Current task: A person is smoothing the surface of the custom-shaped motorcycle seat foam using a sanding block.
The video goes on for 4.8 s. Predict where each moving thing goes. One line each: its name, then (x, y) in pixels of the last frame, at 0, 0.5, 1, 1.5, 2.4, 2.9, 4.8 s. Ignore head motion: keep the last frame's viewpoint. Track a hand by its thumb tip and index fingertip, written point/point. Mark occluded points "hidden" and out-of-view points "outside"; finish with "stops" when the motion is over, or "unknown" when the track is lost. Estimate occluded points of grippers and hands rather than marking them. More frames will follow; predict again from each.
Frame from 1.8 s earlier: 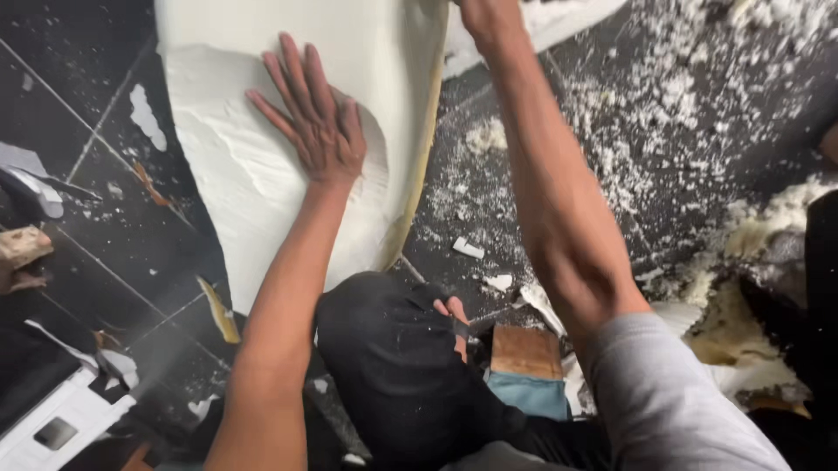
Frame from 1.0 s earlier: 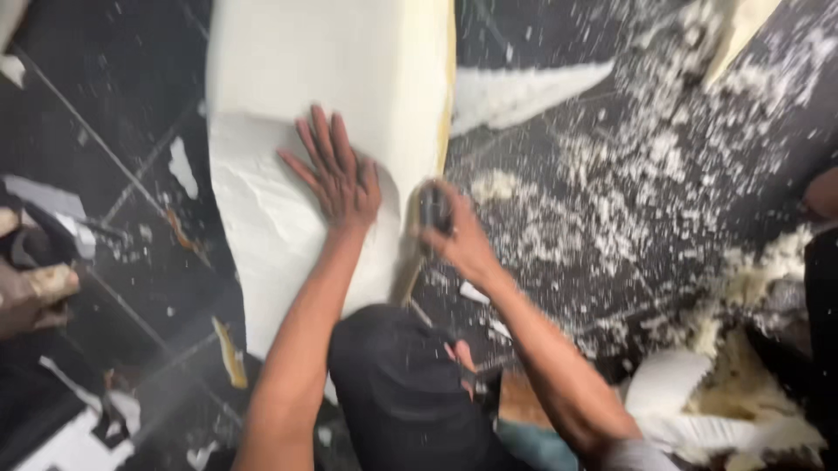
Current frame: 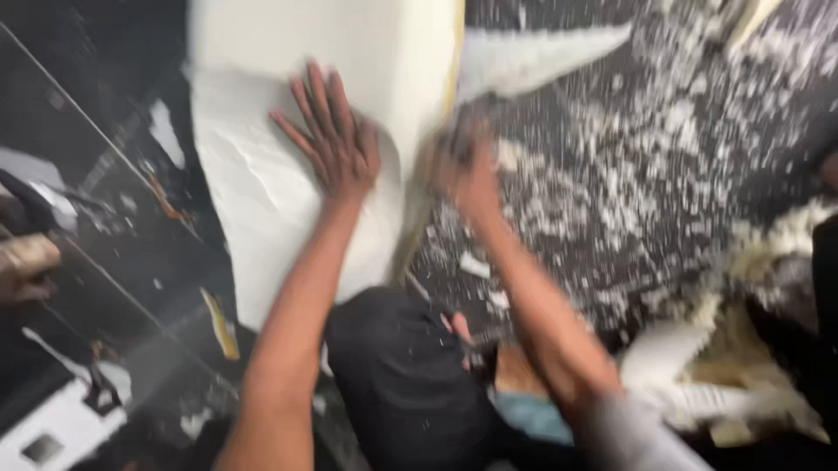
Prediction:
white motorcycle seat foam: (325, 111) (306, 85) (315, 88) (341, 80) (437, 87) (433, 102) (434, 84)
dark sanding block: (458, 141) (437, 163) outside (459, 117) (539, 167) hidden hidden
left hand: (370, 126)/(333, 79) (362, 117)/(319, 62) (364, 131)/(332, 86) (410, 26)/outside outside outside outside
right hand: (426, 179)/(439, 166) (430, 139)/(433, 115) (457, 16)/(482, 1) (450, 117)/(478, 77) (532, 162)/(560, 129) unknown

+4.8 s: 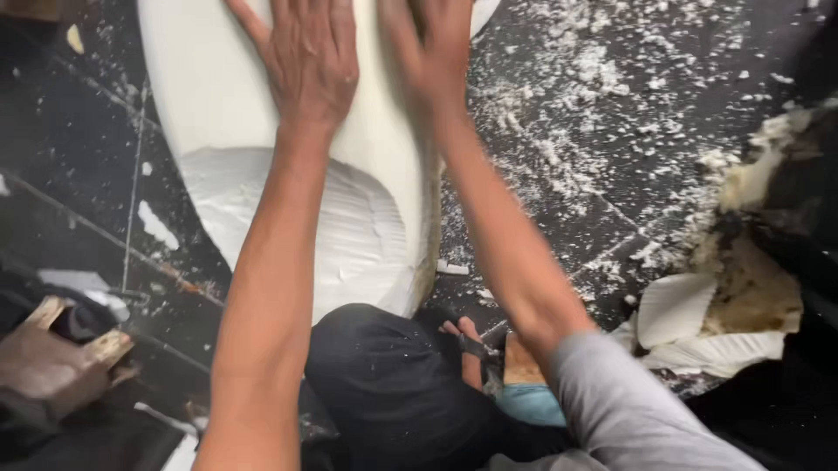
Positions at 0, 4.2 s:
left hand: outside (318, 14)/outside

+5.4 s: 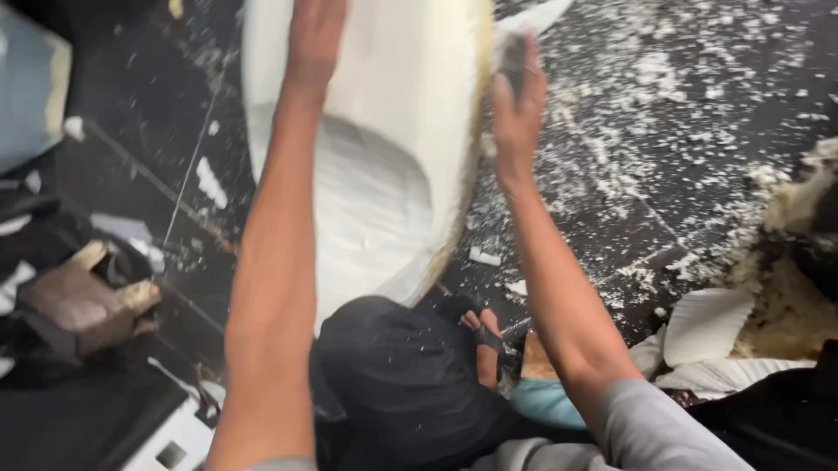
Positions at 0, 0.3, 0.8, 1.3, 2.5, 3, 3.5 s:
white motorcycle seat foam: (367, 124) (344, 156) (341, 146) (348, 138) (361, 153) (350, 135) (354, 144)
dark sanding block: (512, 65) (461, 129) (453, 149) (444, 97) hidden (465, 182) (453, 162)
left hand: (304, 34)/outside (281, 246)/(282, 247) (400, 154)/(371, 111) (403, 142)/(373, 99) (407, 138)/(377, 95) (409, 112)/(377, 67) (412, 114)/(382, 73)
right hand: (496, 87)/(528, 39) (441, 136)/(477, 89) (443, 168)/(464, 112) (426, 138)/(439, 91) unknown

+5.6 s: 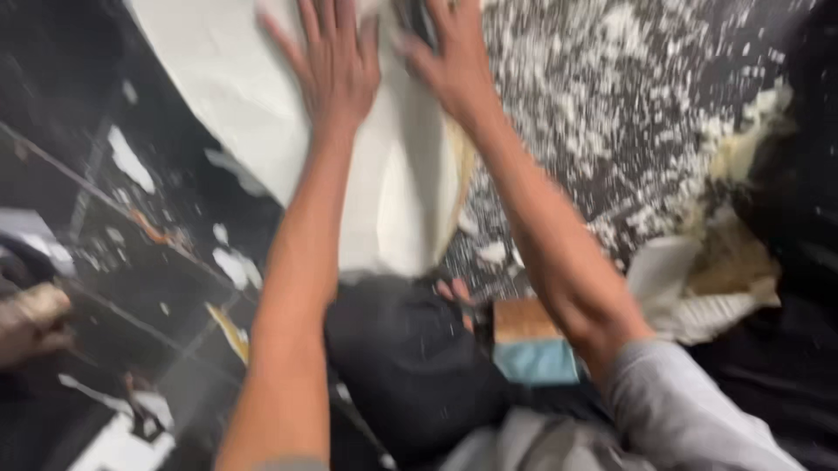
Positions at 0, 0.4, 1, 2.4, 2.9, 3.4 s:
white motorcycle seat foam: (321, 72) (317, 73) (326, 84) (335, 103) (319, 102) (350, 140)
dark sanding block: (416, 21) (419, 24) (423, 29) hidden (432, 213) hidden
left hand: (381, 35)/outside (383, 41)/outside (379, 40)/outside (367, 141)/(352, 92) stops

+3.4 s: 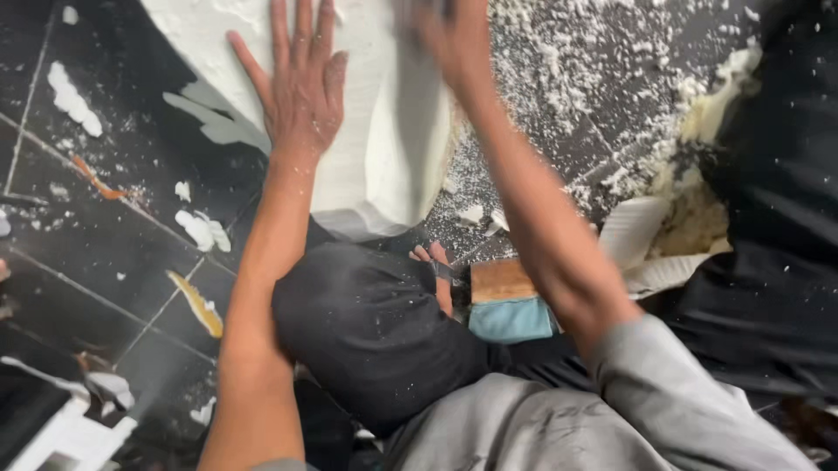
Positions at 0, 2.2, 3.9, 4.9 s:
white motorcycle seat foam: (334, 59) (324, 51) outside outside
dark sanding block: hidden (376, 159) (497, 135) (449, 75)
left hand: (353, 64)/(336, 8) (358, 64)/(342, 8) (375, 106)/(354, 59) (397, 2)/outside

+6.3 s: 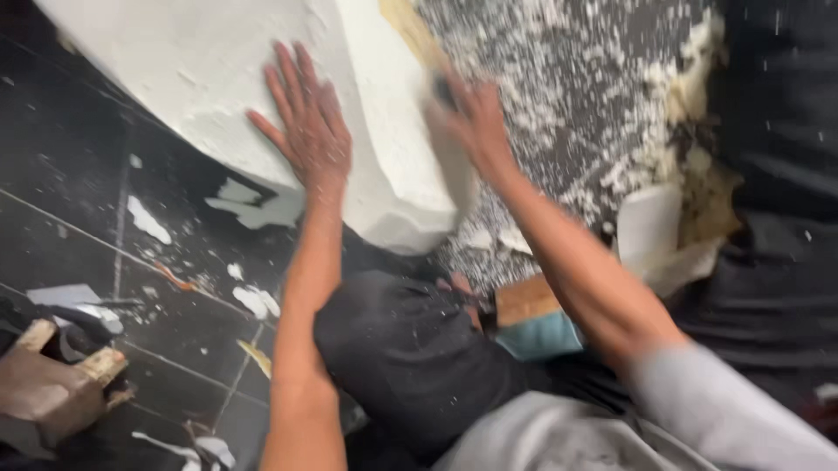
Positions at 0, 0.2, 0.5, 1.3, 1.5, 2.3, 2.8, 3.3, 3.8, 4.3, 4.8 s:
white motorcycle seat foam: (281, 65) (278, 92) (289, 99) (295, 84) (301, 88) (324, 102) (297, 69) (327, 116) (312, 83) (299, 80) (284, 62)
dark sanding block: (446, 94) (460, 148) (462, 155) (502, 207) (480, 204) (482, 119) (495, 195) (377, 124) (451, 203) (367, 120) (492, 189)
left hand: (331, 99)/(299, 60) (329, 84)/(295, 45) (329, 94)/(299, 57) (328, 59)/(296, 24) unknown
right hand: (436, 132)/(445, 92) (452, 178)/(457, 131) (444, 160)/(452, 119) (486, 213)/(498, 172) (470, 195)/(480, 151) (461, 165)/(482, 113) (468, 206)/(473, 163) (391, 170)/(381, 126) (427, 212)/(421, 165) (381, 165)/(365, 118) (470, 196)/(468, 158)

